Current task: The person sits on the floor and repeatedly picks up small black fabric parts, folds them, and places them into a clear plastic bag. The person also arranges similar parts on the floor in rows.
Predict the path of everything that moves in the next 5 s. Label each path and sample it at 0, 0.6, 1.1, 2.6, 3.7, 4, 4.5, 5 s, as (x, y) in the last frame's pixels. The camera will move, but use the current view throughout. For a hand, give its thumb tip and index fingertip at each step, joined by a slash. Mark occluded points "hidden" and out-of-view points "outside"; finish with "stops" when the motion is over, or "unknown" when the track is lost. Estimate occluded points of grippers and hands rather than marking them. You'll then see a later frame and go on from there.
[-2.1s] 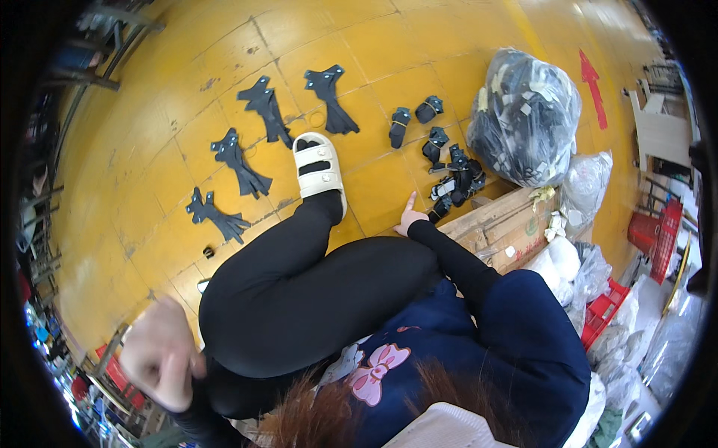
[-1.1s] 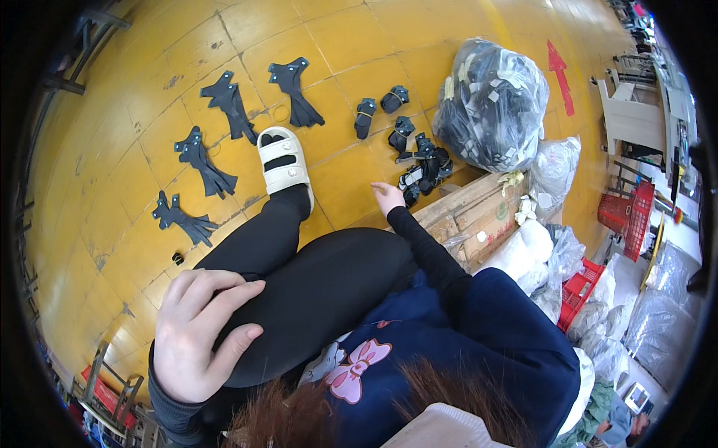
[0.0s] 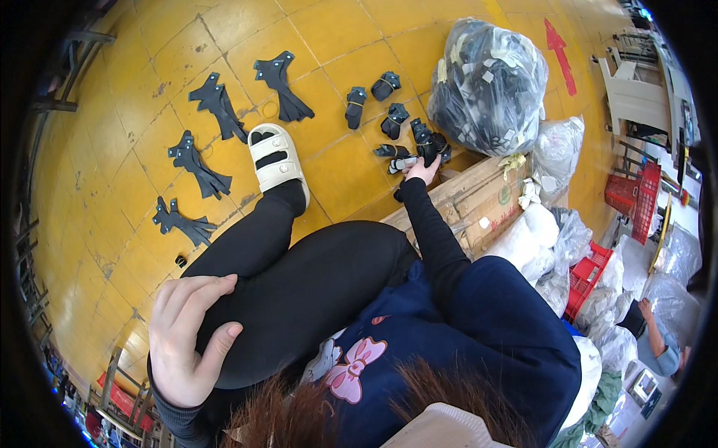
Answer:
bundle of small black fabric pieces: (386, 85) (386, 85) (386, 85) (386, 85) (260, 119) (222, 147) (224, 168) (229, 169)
yellow rubber band: (387, 83) (387, 83) (387, 83) (387, 83) (258, 115) (244, 140) (228, 173) (224, 173)
right hand: (418, 157)/(435, 154) (404, 169)/(409, 176) (378, 179)/(366, 185) (372, 158)/(369, 157) (279, 120)/(282, 100) (245, 156)/(236, 145) (237, 170)/(233, 165) (237, 161)/(250, 167)

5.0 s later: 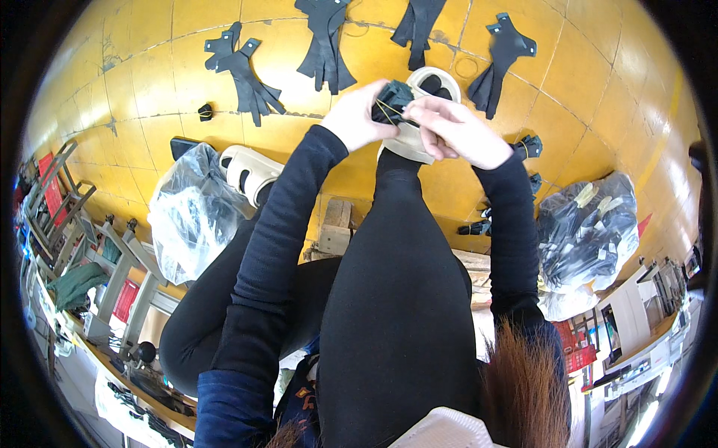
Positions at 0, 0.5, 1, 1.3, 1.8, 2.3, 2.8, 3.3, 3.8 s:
bundle of small black fabric pieces: (392, 103) (407, 117) (411, 112) (407, 77) (393, 78) (387, 79) (389, 81) (330, 50) (318, 53)
yellow rubber band: (388, 110) (433, 107) (551, 71) (512, 114) (491, 123) (487, 130) (485, 124) hidden hidden
small stack of black fabric pieces: hidden hidden hidden hidden hidden hidden hidden (400, 82) (379, 79)
left hand: (395, 129)/(394, 93) (414, 158)/(433, 114) (420, 127)/(425, 84) (412, 94)/(401, 38) (411, 110)/(405, 47) (379, 83)/(389, 47) (385, 86)/(393, 47) (296, 48)/(339, 25) (298, 61)/(321, 39)
right hand: (413, 108)/(413, 123) (529, 31)/(476, 5) (536, 38)/(540, 10) (442, 98)/(453, 66) (420, 113)/(431, 71) (423, 117)/(431, 114) (416, 115)/(431, 89) (407, 80)/(412, 62) (386, 70)/(388, 63)

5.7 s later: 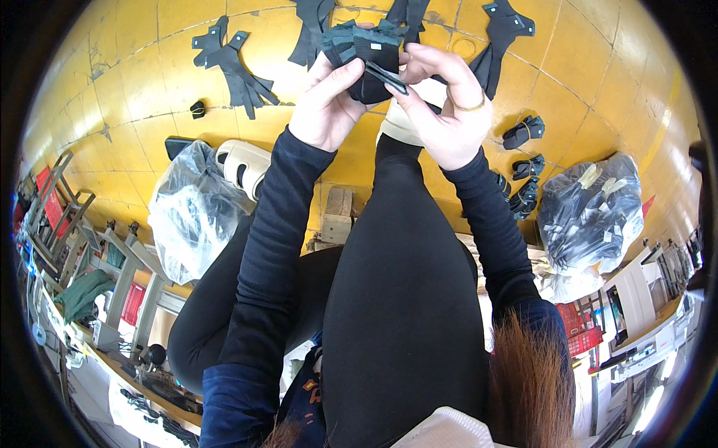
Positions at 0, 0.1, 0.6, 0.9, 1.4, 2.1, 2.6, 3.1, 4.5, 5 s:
bundle of small black fabric pieces: (363, 58) (364, 56) (356, 47) (329, 38) (337, 43) (327, 47) (330, 48) (341, 57) (226, 82) (350, 62)
yellow rubber band: (471, 106) (469, 97) (474, 104) (467, 89) (456, 68) (443, 45) (404, 50) (447, 70) (434, 46) (430, 53)
left hand: (354, 65)/(362, 34) (361, 67)/(362, 34) (361, 67)/(365, 33) (311, 35)/(336, 18) (327, 43)/(335, 23) (331, 46)/(335, 27) (329, 48)/(322, 32) (340, 45)/(339, 32) (226, 71)/(228, 68) (353, 65)/(354, 44)
right hand: (400, 87)/(401, 71) (402, 81)/(406, 65) (389, 109)/(397, 93) (409, 46)/(406, 33) (376, 61)/(375, 51) (386, 48)/(386, 30) (375, 57)/(372, 45) (386, 59)/(389, 52) (398, 50)/(392, 38) (373, 62)/(370, 37)

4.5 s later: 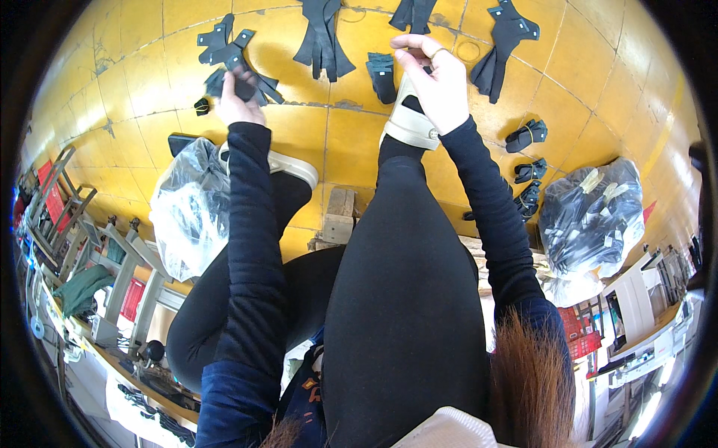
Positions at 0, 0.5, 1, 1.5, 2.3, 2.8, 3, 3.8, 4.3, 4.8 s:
bundle of small black fabric pieces: (231, 84) (355, 67) (351, 64) (342, 57) (331, 55) (329, 56) (337, 60) (349, 63) (346, 63) (358, 56)
yellow rubber band: (439, 53) (434, 60) (437, 76) (449, 85) (439, 62) (413, 58) (406, 58) hidden hidden hidden
left hand: (231, 73)/(233, 70) (358, 71)/(359, 50) (360, 68)/(355, 46) (348, 57)/(349, 44) (325, 53)/(338, 42) (325, 57)/(332, 46) (335, 60)/(340, 48) (345, 61)/(348, 47) (346, 61)/(352, 45) (352, 65)/(358, 39)
right hand: (402, 56)/(397, 44) (377, 68)/(375, 43) (379, 74)/(377, 57) (391, 77)/(395, 68) (388, 72)/(390, 57) (376, 78)/(370, 67) (377, 64)/(373, 51) (388, 35)/(382, 23) outside (371, 72)/(381, 50)

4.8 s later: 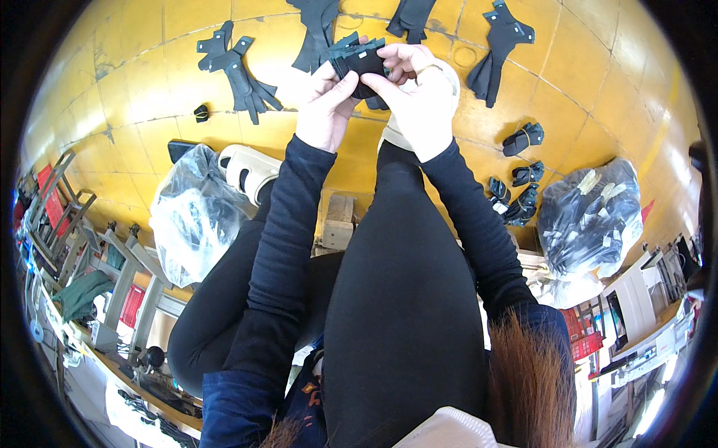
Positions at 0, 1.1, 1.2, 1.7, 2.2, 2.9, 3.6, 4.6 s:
bundle of small black fabric pieces: (357, 63) (359, 59) (356, 61) (375, 70) (376, 71) (379, 71) (324, 52) (329, 78)
yellow rubber band: hidden hidden hidden (443, 66) (449, 84) (447, 82) hidden hidden
small stack of black fabric pieces: (378, 101) (378, 101) (378, 101) (378, 101) (378, 101) (378, 101) (378, 101) (375, 85)
left hand: (351, 72)/(356, 46) (358, 60)/(358, 38) (347, 60)/(352, 39) (352, 57)/(365, 49) (362, 64)/(368, 51) (348, 56)/(363, 44) (317, 53)/(313, 40) (327, 76)/(324, 67)
right hand: (370, 78)/(379, 57) (472, 47)/(476, 39) (496, 47)/(500, 42) (397, 73)/(400, 48) (395, 80)/(401, 74) (400, 80)/(410, 61) (334, 48)/(336, 36) (381, 89)/(378, 77)

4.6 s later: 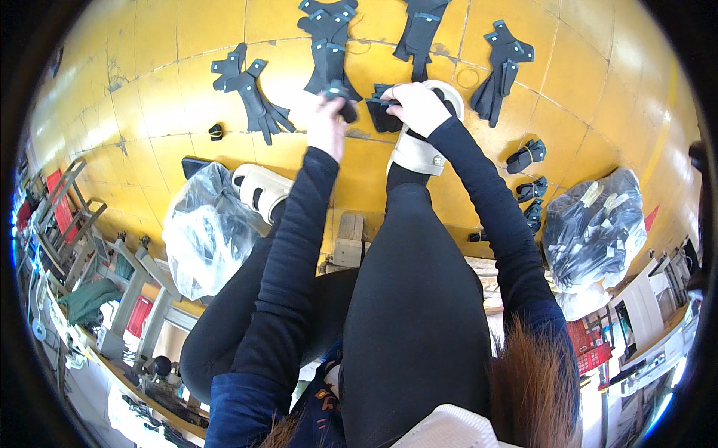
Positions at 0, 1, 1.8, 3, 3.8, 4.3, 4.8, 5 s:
bundle of small black fabric pieces: (340, 101) (383, 123) (379, 108) (355, 141) hidden hidden hidden hidden
banded black fabric bundle: (504, 207) (504, 207) (504, 207) (504, 207) (495, 199) (510, 200) (503, 181) (531, 177)
left hand: (338, 98)/(335, 90) (400, 143)/(390, 115) (394, 115)/(400, 90) (335, 164)/(348, 142) (216, 269)/(229, 221) (214, 304)/(222, 269) (188, 309)/(178, 272) (192, 289)/(183, 265)
right hand: (390, 111)/(387, 100) (389, 135)/(379, 116) (423, 94)/(413, 70) (361, 166)/(361, 147) (495, 213)/(508, 197) (499, 204)/(517, 199) (488, 192)/(508, 185) (530, 182)/(534, 176)

